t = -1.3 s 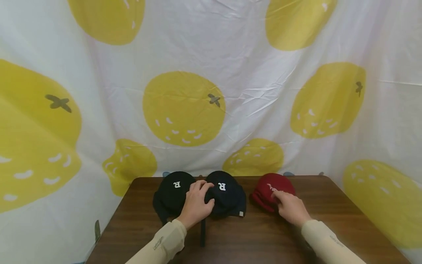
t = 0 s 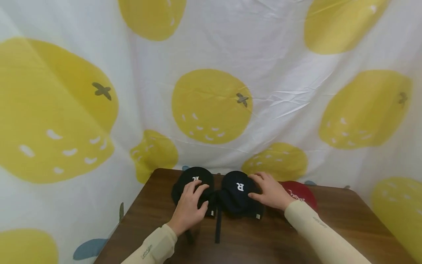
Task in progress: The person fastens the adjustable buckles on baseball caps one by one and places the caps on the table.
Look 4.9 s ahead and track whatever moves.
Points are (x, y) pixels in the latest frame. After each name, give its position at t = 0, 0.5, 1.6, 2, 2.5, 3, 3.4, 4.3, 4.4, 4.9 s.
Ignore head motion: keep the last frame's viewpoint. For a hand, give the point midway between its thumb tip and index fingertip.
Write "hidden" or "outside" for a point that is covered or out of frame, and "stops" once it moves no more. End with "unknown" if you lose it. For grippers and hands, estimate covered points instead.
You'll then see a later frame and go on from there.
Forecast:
navy baseball cap: (239, 194) (237, 193) (237, 192) (239, 190) (241, 189) (244, 181) (244, 174) (244, 167) (244, 168) (242, 174)
right hand: (249, 182) (246, 200) (251, 186) (255, 182) (255, 178) (258, 167) (258, 162) stops

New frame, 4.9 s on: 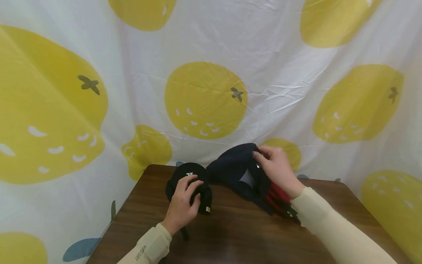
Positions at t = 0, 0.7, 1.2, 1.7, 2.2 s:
navy baseball cap: (237, 169) (234, 189) (235, 192) (241, 194) (243, 194)
left hand: (205, 185) (207, 184) (219, 189) (236, 195) (239, 178)
right hand: (254, 155) (248, 172) (246, 177) (245, 178) (246, 173)

